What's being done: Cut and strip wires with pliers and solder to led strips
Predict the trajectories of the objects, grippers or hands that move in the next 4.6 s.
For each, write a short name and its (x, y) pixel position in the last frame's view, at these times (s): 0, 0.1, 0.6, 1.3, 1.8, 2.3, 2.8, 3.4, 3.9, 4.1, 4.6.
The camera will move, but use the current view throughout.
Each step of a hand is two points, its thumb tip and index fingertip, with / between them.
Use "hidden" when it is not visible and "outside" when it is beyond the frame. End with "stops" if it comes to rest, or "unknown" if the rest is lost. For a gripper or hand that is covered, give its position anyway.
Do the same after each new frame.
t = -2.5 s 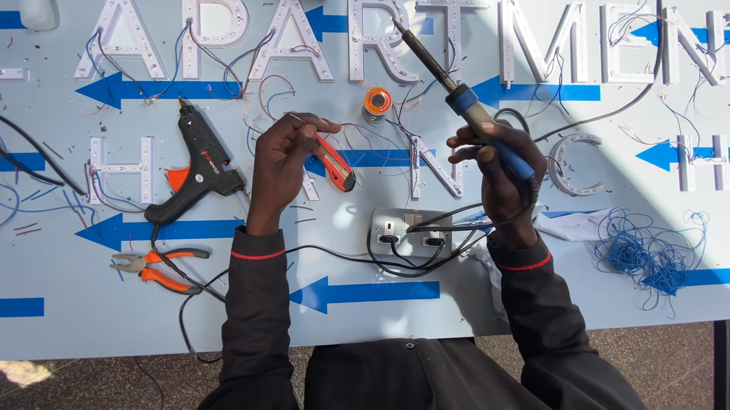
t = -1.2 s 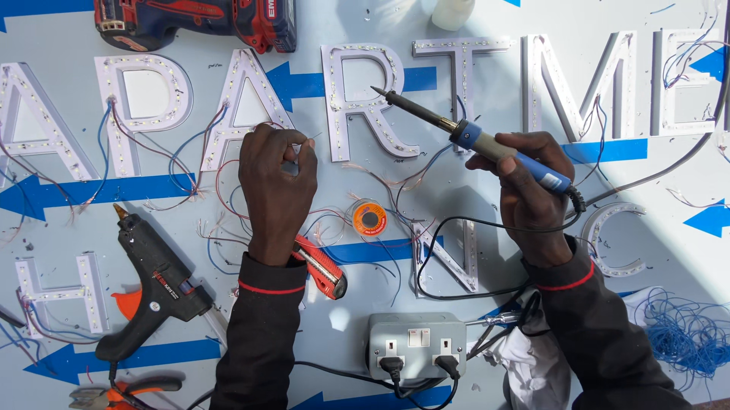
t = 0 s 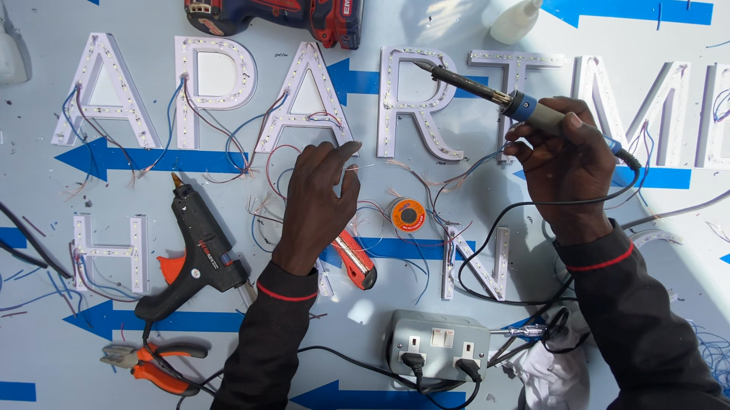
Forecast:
blue-handled soldering iron: (521, 107) (522, 99) (522, 95) (542, 93) (528, 100) (516, 102) (512, 96) (501, 113) (498, 116) (496, 119) (509, 99)
short piece of solder wire: (360, 167) (364, 158) (379, 112) (373, 128) (370, 143) (377, 132) (385, 121) (394, 107) (395, 110) (394, 111) (362, 101)
left hand: (351, 170)/(357, 147) (365, 147)/(372, 126) (374, 106)/(381, 112) (377, 123)/(378, 93) (380, 144)/(385, 112) (377, 176)/(388, 168) (383, 125)/(381, 126) (388, 115)/(386, 111) (389, 114)/(385, 110) (391, 116)/(387, 112) (361, 103)/(362, 101)
right hand: (568, 121)/(545, 107) (568, 114)/(547, 99) (566, 104)/(547, 93) (586, 104)/(567, 93) (580, 105)/(552, 91) (564, 97)/(536, 90) (552, 90)/(532, 89) (535, 112)/(519, 104) (530, 116)/(516, 109) (528, 119)/(516, 112) (553, 98)/(524, 93)

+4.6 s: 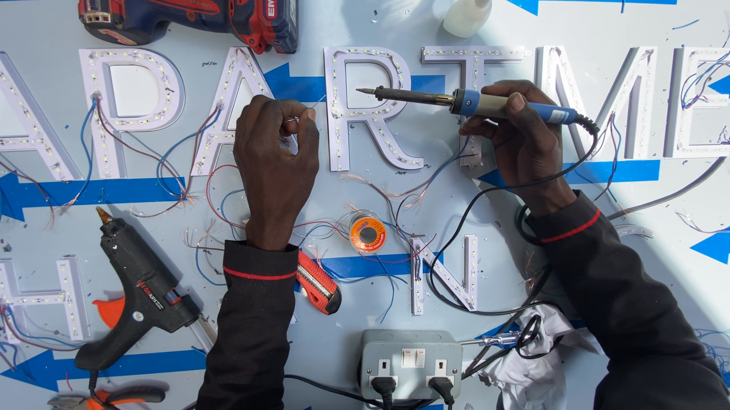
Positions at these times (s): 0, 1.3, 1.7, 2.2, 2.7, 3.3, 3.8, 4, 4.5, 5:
blue-handled soldering iron: (469, 102) (439, 73) stops
short piece of solder wire: (308, 113) (329, 106) stops
left hand: (307, 115)/(308, 113) (319, 118)/(322, 115) (320, 118)/(324, 114) (319, 118)/(324, 117) (321, 117)/(326, 114) stops
right hand: (514, 102)/(485, 94) (473, 48)/(460, 57) (473, 48)/(462, 58) (470, 50)/(460, 61) (472, 50)/(463, 61) stops

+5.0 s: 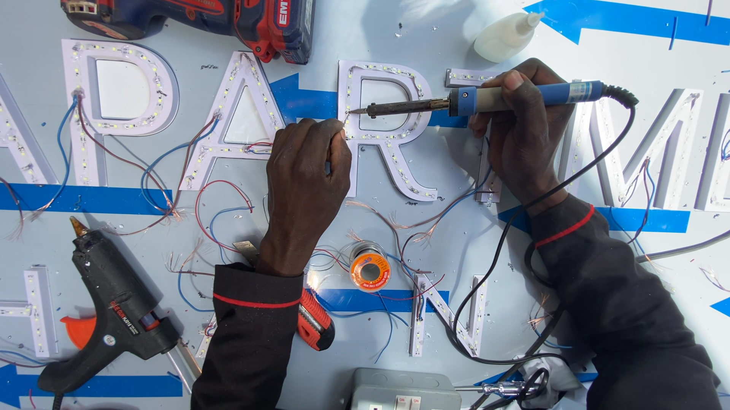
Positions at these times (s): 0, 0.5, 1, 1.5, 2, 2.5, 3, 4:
blue-handled soldering iron: (468, 101) (467, 99) (470, 99) (475, 91) (475, 81) (488, 141) (505, 178) (538, 247)
short piece of solder wire: (344, 121) (345, 119) (344, 120) (309, 130) (202, 229) (157, 328) hidden hidden
left hand: (335, 134)/(340, 132) (336, 133)/(341, 132) (335, 130)/(341, 129) (304, 143)/(304, 138) (211, 233)/(207, 214) (134, 345)/(134, 316) outside/(127, 404) (392, 320)/(404, 303)
right hand: (511, 77)/(498, 90) (512, 76)/(498, 85) (513, 75)/(496, 82) (526, 66)/(501, 76) (524, 59)/(494, 68) (557, 136)/(510, 133) (489, 210)/(465, 220) (612, 274)/(557, 234)

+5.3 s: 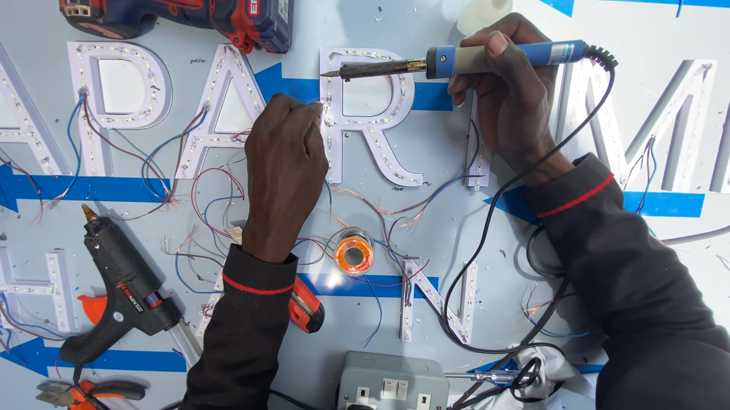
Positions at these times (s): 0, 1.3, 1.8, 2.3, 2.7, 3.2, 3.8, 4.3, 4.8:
blue-handled soldering iron: (447, 61) (445, 84) (438, 90) (435, 96) (437, 94) (436, 94) (447, 81) (451, 74) (457, 71)
short blue wire: (328, 196) (345, 185) (345, 186) (347, 187) (348, 186) (349, 186) (349, 182) stops
right hand: (494, 46)/(472, 51) (483, 64)/(468, 69) (479, 73)/(466, 73) (469, 83)/(458, 81) (474, 81)/(462, 79) (474, 81)/(463, 78) (490, 64)/(477, 67) (498, 59)/(482, 58) (503, 55)/(486, 56)

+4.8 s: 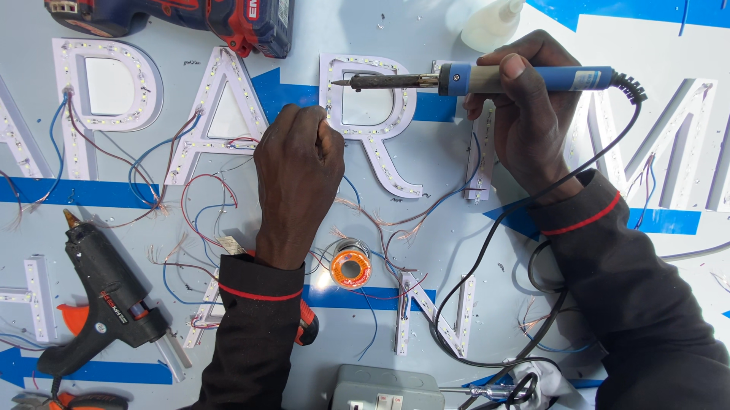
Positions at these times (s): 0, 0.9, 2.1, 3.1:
blue-handled soldering iron: (462, 80) (461, 71) (549, 108) (545, 160)
short blue wire: (352, 189) (322, 143) (318, 188) (318, 188)
left hand: (319, 124)/(324, 126) (315, 184)/(320, 150) (272, 296)/(275, 276) (322, 268)/(328, 251)
right hand: (511, 66)/(491, 66) (509, 60)/(489, 55) (622, 105)/(580, 100) (609, 168)/(563, 154)

